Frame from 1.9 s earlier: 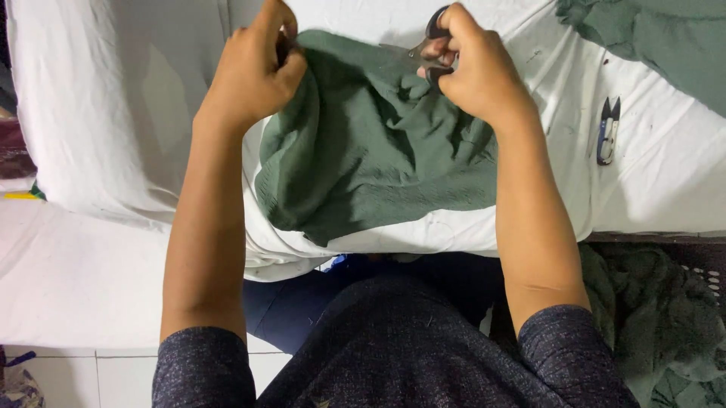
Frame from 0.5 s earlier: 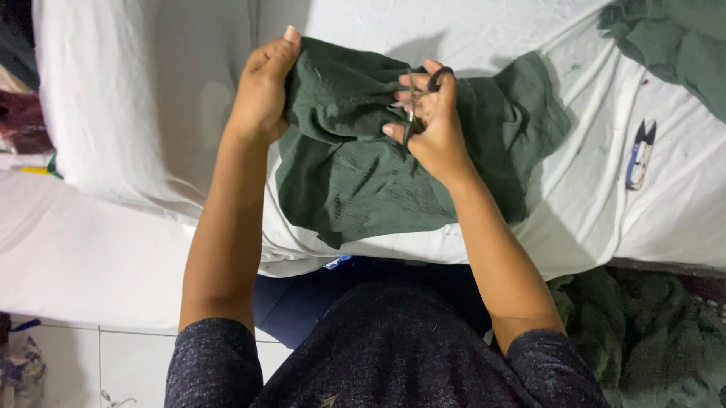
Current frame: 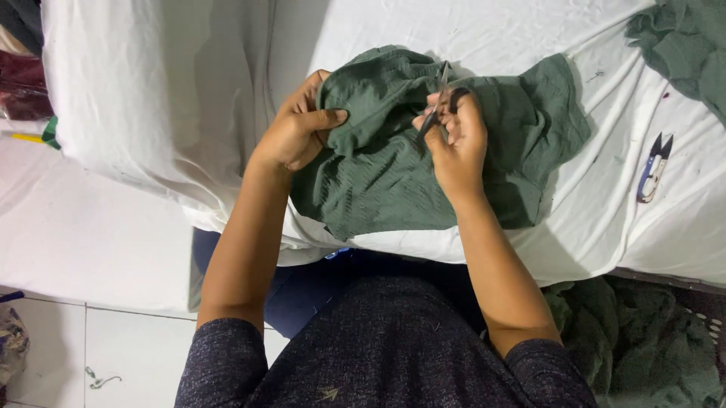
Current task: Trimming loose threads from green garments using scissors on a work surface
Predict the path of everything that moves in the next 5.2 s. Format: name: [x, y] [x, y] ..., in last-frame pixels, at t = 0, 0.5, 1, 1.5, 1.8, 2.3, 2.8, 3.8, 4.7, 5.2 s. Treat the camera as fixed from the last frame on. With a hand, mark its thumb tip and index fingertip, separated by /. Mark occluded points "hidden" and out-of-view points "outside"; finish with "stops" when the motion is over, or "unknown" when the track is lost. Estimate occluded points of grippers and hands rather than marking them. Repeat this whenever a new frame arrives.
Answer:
green textured garment: [403, 153] [403, 154] [400, 156] [403, 151] [386, 157] [410, 148] [412, 144] [420, 145] [407, 143] [394, 149]
black-handled scissors: [438, 104] [443, 105] [417, 107] [440, 103] [402, 120] [492, 95] [452, 84] [461, 84] [455, 123] [399, 111]
left hand: [344, 115]/[334, 98] [347, 127]/[356, 104] [327, 96]/[346, 83] [328, 95]/[345, 86] [336, 102]/[356, 93] [330, 96]/[346, 90] [346, 88]/[339, 61] [385, 135]/[386, 105] [395, 97]/[395, 84] [387, 108]/[391, 103]
right hand: [422, 117]/[431, 105] [417, 103]/[438, 93] [396, 115]/[427, 95] [415, 108]/[442, 97] [377, 121]/[403, 109] [459, 83]/[494, 85] [426, 90]/[453, 73] [445, 89]/[473, 82] [423, 124]/[445, 117] [404, 107]/[413, 106]

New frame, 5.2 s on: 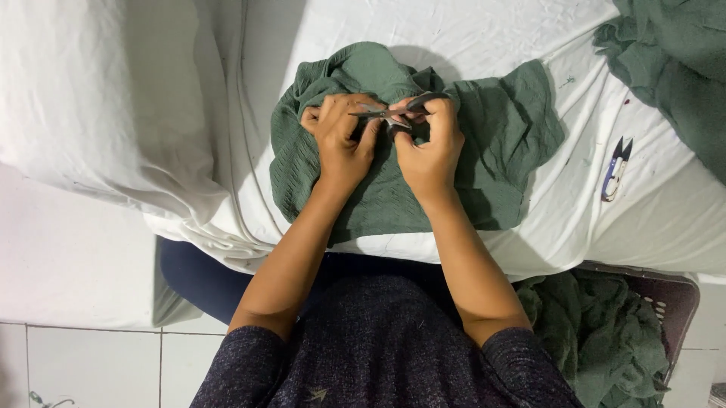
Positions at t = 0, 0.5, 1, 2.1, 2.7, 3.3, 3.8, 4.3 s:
green textured garment: [388, 153] [395, 151] [394, 152] [392, 152] [392, 151] [404, 147] [398, 143] [400, 143]
black-handled scissors: [392, 114] [422, 115] [424, 147] [412, 144] [412, 144] [452, 130] [450, 122] [446, 127]
left hand: [380, 111]/[385, 106] [382, 116]/[381, 105] [379, 112]/[380, 106] [380, 115]/[379, 114] [380, 116]/[379, 115] [383, 121]/[378, 117] [347, 128]/[345, 117] [373, 135]/[364, 108]
right hand: [396, 110]/[407, 110] [411, 116]/[434, 120] [412, 151]/[440, 155] [427, 155]/[435, 159] [430, 157]/[437, 164] [421, 141]/[448, 138] [419, 126]/[445, 124] [420, 133]/[446, 128]

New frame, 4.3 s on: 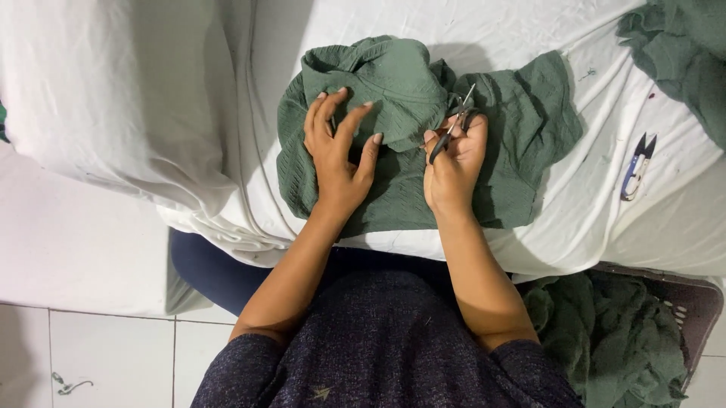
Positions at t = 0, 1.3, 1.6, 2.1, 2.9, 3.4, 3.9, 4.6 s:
green textured garment: [408, 138] [414, 132] [418, 129] [415, 136] [417, 131] [418, 125] [416, 123] [410, 73]
black-handled scissors: [456, 122] [474, 136] [468, 149] [472, 145] [476, 161] [454, 187] [475, 160] [594, 51]
left hand: [379, 131]/[369, 103] [306, 106]/[301, 105] [303, 100]/[301, 97] [365, 171]/[365, 170] [368, 234]/[361, 203] [338, 157]/[333, 156] [288, 136]/[301, 120] [224, 45]/[254, 34]
right hand: [429, 129]/[455, 124] [456, 148]/[490, 133] [451, 156]/[482, 148] [444, 146]/[476, 140] [440, 157]/[471, 150] [455, 181]/[459, 173] [446, 179]/[491, 146] [540, 88]/[587, 81]

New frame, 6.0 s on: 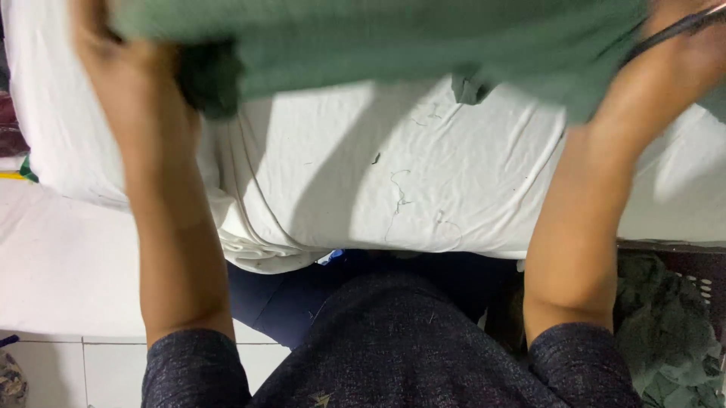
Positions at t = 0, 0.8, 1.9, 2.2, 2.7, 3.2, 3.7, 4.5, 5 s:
green textured garment: [386, 40] [385, 120] [384, 133] [384, 133] [384, 133] [387, 129] [388, 135] [396, 111] [391, 102]
black-handled scissors: hidden [514, 159] [432, 219] [444, 221] [437, 222] [430, 192] [394, 211] [475, 170] [408, 66]
left hand: [167, 30]/[144, 8] [266, 179]/[268, 151] [342, 238]/[333, 241] [344, 208]/[338, 194] [373, 261]/[354, 263] [352, 204]/[356, 167] [356, 187]/[349, 146] [353, 207]/[339, 208] [309, 160]/[300, 145]

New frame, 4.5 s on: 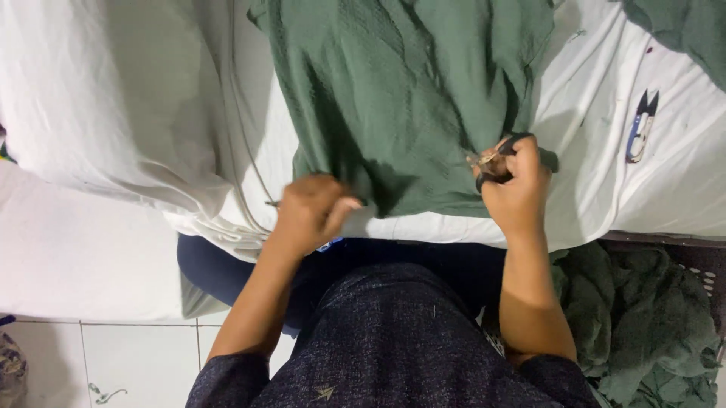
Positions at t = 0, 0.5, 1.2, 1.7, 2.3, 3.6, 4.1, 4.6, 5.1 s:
green textured garment: [408, 96] [402, 86] [423, 84] [431, 97] [449, 88] [404, 104] [395, 99] [391, 98] [376, 111]
black-handled scissors: [490, 161] [421, 44] [407, 166] [514, 127] [506, 146] [460, 99] [495, 131] [380, 203] [465, 159]
left hand: [360, 199]/[345, 200] [313, 148]/[303, 131] [370, 159]/[376, 130] [321, 118]/[299, 68] [377, 90]/[387, 76] [301, 114]/[278, 92] [324, 135]/[329, 121] [319, 107]/[310, 66] [274, 75]/[279, 66]
right hand: [477, 161]/[495, 154] [420, 57]/[443, 38] [382, 182]/[413, 154] [469, 149]/[488, 137] [470, 140]/[513, 123] [458, 118]/[484, 95] [465, 133]/[501, 120] [363, 202]/[382, 176] [444, 161]/[470, 142]

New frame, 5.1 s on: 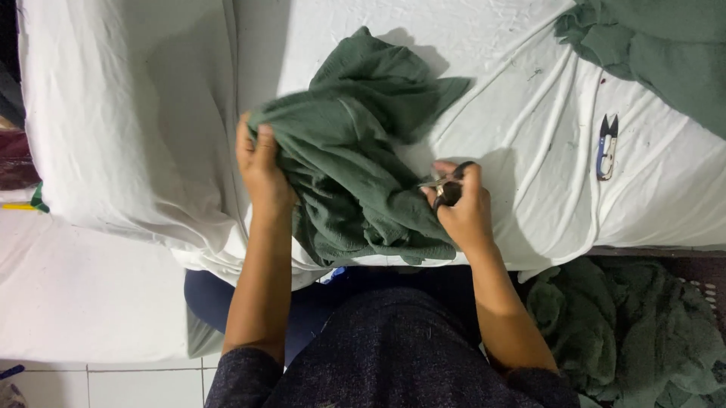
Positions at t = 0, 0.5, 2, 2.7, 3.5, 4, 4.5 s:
green textured garment: [357, 147] [363, 124] [341, 156] [344, 167] [341, 159] [356, 158] [352, 160]
black-handled scissors: [442, 185] [538, 136] [419, 176] [381, 107] [405, 172] [462, 160] [439, 160]
left hand: [269, 123]/[274, 115] [227, 78]/[231, 66] [260, 119]/[240, 104] [273, 149]/[283, 125] [243, 126]/[257, 131] [282, 134]/[262, 111] [266, 145]/[255, 127]
right hand: [425, 188]/[445, 169] [515, 115]/[548, 118] [407, 179]/[430, 163] [382, 128]/[391, 109] [399, 183]/[420, 162] [430, 167]/[466, 142] [427, 171]/[445, 152]

